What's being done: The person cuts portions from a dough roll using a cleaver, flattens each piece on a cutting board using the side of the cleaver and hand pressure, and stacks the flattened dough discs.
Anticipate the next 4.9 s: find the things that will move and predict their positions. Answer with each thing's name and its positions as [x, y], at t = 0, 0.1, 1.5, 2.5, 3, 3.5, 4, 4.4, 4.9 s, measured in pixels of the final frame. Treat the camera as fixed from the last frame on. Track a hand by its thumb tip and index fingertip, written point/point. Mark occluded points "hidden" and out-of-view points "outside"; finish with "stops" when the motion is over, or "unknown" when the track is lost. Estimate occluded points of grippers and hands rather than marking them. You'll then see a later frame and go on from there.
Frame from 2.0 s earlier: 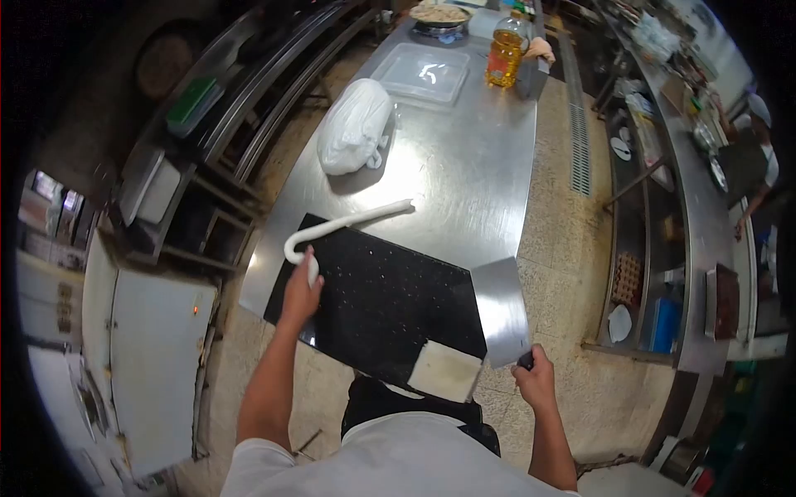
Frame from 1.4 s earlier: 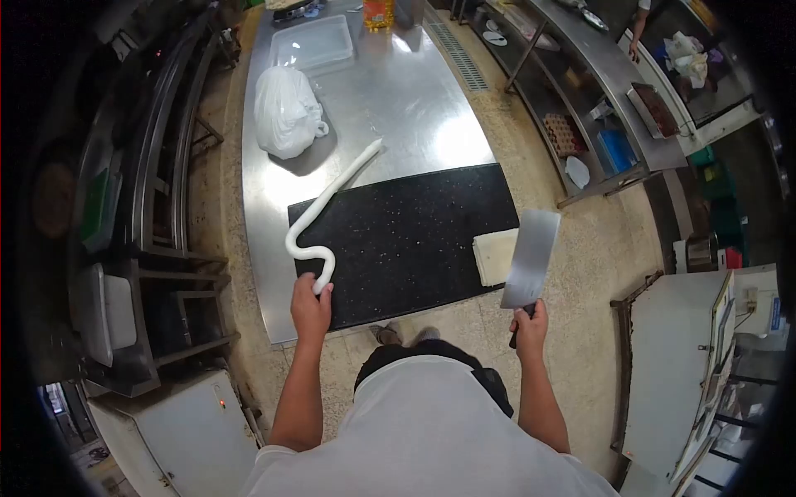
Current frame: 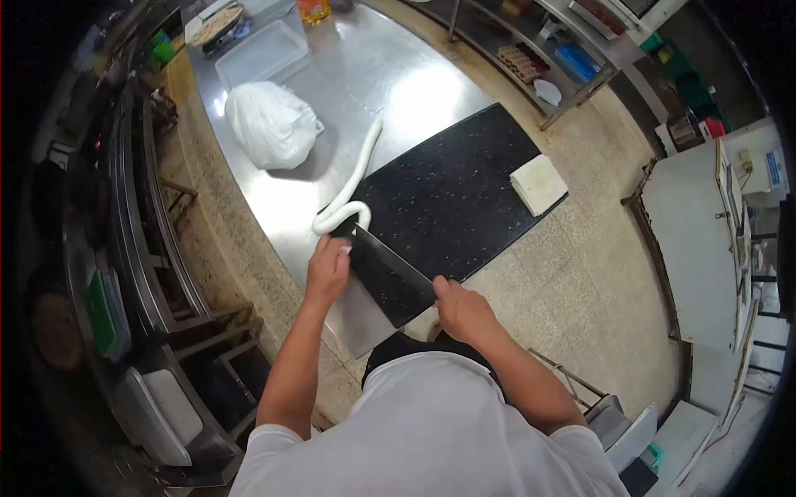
steel cleaver: [393, 267] [415, 271] [432, 288] [443, 281] [445, 282] [449, 285] [451, 288] [446, 280] [456, 271]
white dough disc: [345, 250] hidden hidden hidden hidden [451, 262] stops
left hand: [348, 249]/[346, 243] [350, 256]/[347, 252] [460, 293]/[475, 264] [464, 292]/[481, 269] [470, 296]/[483, 271] [471, 303]/[483, 277] [473, 304]/[487, 277] [469, 286]/[483, 259] [478, 275]/[496, 243]
right hand: [441, 296]/[444, 290] [457, 302]/[460, 293] [454, 306]/[459, 306] [454, 319]/[469, 308] [456, 320]/[471, 306] [455, 316]/[472, 303] [458, 319]/[474, 303] [457, 312]/[469, 299] [462, 302]/[474, 287]

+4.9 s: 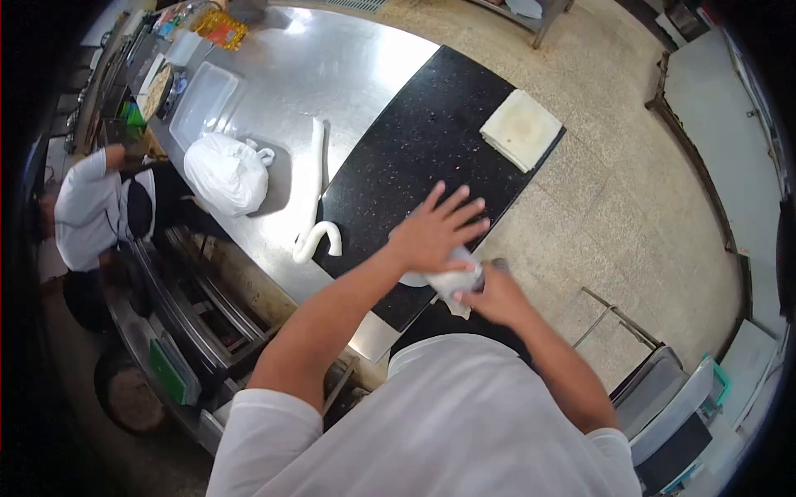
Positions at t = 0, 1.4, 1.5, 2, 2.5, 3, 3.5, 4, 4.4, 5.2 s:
steel cleaver: [444, 263] [467, 245] [464, 241] [467, 238] [464, 315] [419, 282] [518, 246] [465, 233] [355, 285] [549, 200]
long white dough roll: [310, 206] [310, 206] [310, 206] [310, 206] [310, 206] [310, 206] [310, 206] [311, 211] [315, 222] [312, 210]
white dough disc: [414, 273] [414, 273] [414, 273] [414, 273] [399, 279] [394, 285] [448, 76] stops
left hand: [468, 263]/[481, 221] [488, 258]/[500, 220] [483, 254]/[496, 216] [484, 241]/[497, 199] [423, 245]/[416, 238] [395, 265]/[392, 252] [430, 74]/[420, 64] [342, 248]/[326, 249] [341, 270]/[330, 266] [466, 257]/[461, 216]
right hand: [457, 297]/[474, 270] [477, 282]/[500, 263] [472, 280]/[496, 260] [474, 266]/[500, 248] [476, 352]/[494, 342] [449, 304]/[456, 284] [547, 274]/[555, 264] [499, 276]/[501, 265] [404, 313]/[402, 302] [563, 232]/[561, 242]

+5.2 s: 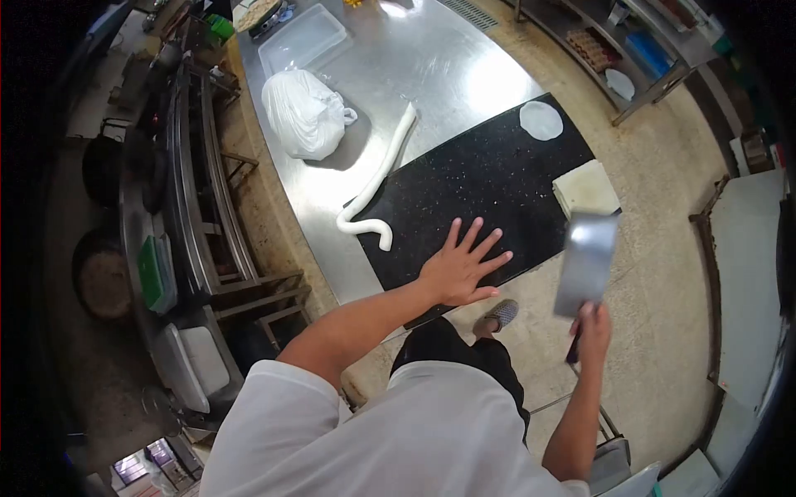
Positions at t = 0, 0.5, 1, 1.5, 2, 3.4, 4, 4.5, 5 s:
steel cleaver: [586, 266] [587, 245] [485, 263] [482, 263] [486, 258] [493, 273] [507, 265] [503, 264] [479, 335]
left hand: [498, 286]/[508, 248] [494, 284]/[505, 242] [513, 268]/[538, 238] [498, 275]/[523, 247] [500, 276]/[524, 246] [512, 283]/[531, 255] [526, 275]/[544, 242] [522, 277]/[545, 244] [473, 275]/[461, 262]
right hand: [586, 298]/[581, 306] [584, 271]/[580, 284] [492, 286]/[507, 288] [480, 305]/[506, 288] [484, 305]/[514, 286] [499, 310]/[524, 292] [511, 305]/[534, 287] [506, 296]/[533, 281] [471, 375]/[493, 369]

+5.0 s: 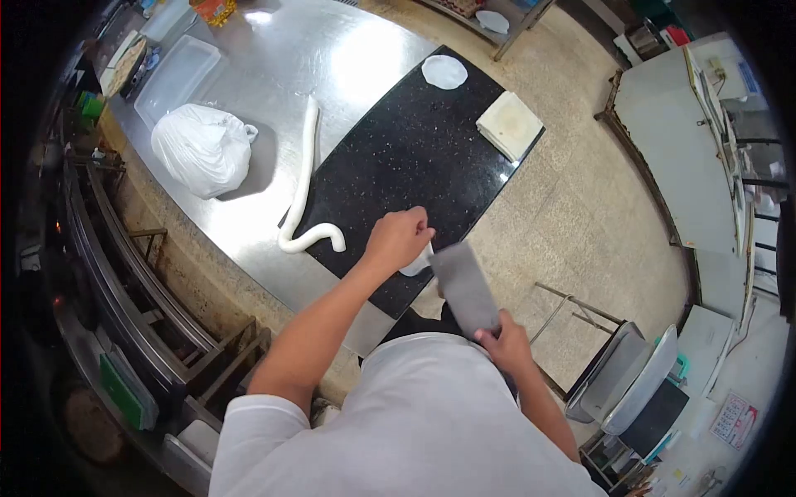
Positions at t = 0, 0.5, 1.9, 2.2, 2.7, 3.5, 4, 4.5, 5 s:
steel cleaver: [465, 291] [446, 192] [447, 183] [422, 181] [423, 182] [424, 180] [428, 179] [433, 179] [520, 195]
white dough disc: [418, 260] [418, 245] [440, 73] stops
left hand: [438, 236]/[419, 230] [421, 238]/[413, 234] [351, 164]/[344, 158] [292, 228]/[283, 221] [293, 221]/[289, 220] [288, 217]/[283, 219] [238, 275]/[251, 279] [287, 302]/[286, 313] [360, 254]/[335, 250]
right hand: [478, 330]/[494, 315] [471, 226]/[485, 214] [486, 214]/[483, 196] [466, 211]/[455, 186] [457, 218]/[461, 190] [455, 218]/[464, 191] [457, 217]/[461, 191] [464, 218]/[467, 194] [527, 233]/[530, 234]

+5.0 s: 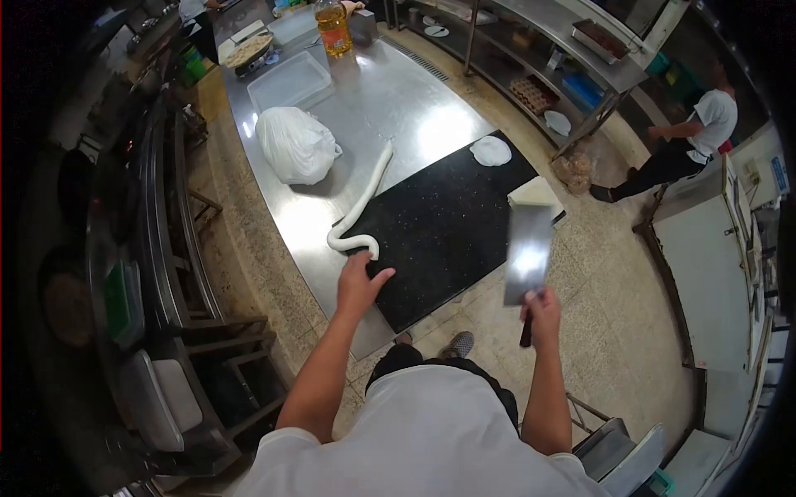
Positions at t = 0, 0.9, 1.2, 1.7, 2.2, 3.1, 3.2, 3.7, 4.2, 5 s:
steel cleaver: [527, 256] [381, 275] [447, 310] [543, 221] [432, 308] [442, 304] [448, 289] [451, 296] [451, 294] [456, 276]
white dough disc: hidden [361, 265] hidden hidden hidden hidden hidden hidden hidden [430, 286]
left hand: [387, 266]/[369, 257] [362, 268]/[359, 257] [393, 303]/[390, 293] [468, 286]/[472, 257] [462, 302]/[476, 275] [457, 312]/[478, 293] [466, 303]/[485, 285] [463, 312]/[484, 294] [468, 309]/[485, 289] [478, 280]/[492, 255]
right hand: [527, 288]/[530, 291] [417, 307]/[417, 302] [479, 339]/[485, 333] [546, 239]/[540, 249] [447, 323]/[453, 320] [444, 337]/[464, 322] [452, 325]/[472, 318] [457, 329]/[479, 318] [458, 330]/[479, 319] [462, 310]/[481, 297]

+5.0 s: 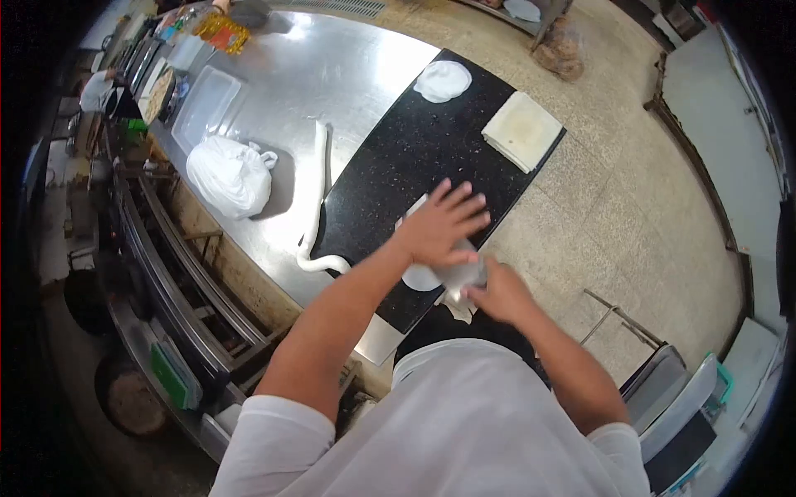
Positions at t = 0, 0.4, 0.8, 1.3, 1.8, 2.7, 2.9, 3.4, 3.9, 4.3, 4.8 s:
steel cleaver: [448, 253] [461, 232] [472, 250] [455, 247] [454, 253] [467, 298] [477, 304] [429, 283] [522, 229] [488, 230] [361, 298]
white dough disc: [422, 275] [422, 275] [422, 275] [422, 275] [422, 275] [424, 275] [422, 272] [406, 282] [441, 84] stops
left hand: [474, 255]/[484, 216] [483, 237]/[491, 198] [498, 257]/[507, 218] [471, 259]/[486, 218] [468, 264]/[488, 229] [459, 269]/[437, 247] [430, 251]/[426, 242] [403, 273]/[406, 258] [427, 94]/[419, 82] [378, 257]/[350, 265] [343, 286]/[330, 281]
right hand: [466, 291]/[485, 266] [476, 271]/[495, 244] [490, 282]/[510, 258] [466, 285]/[488, 262] [462, 293]/[484, 275] [469, 338]/[489, 324] [486, 350]/[504, 335] [465, 296]/[469, 273] [553, 260]/[560, 249] [512, 270]/[515, 261] [402, 319]/[404, 307]

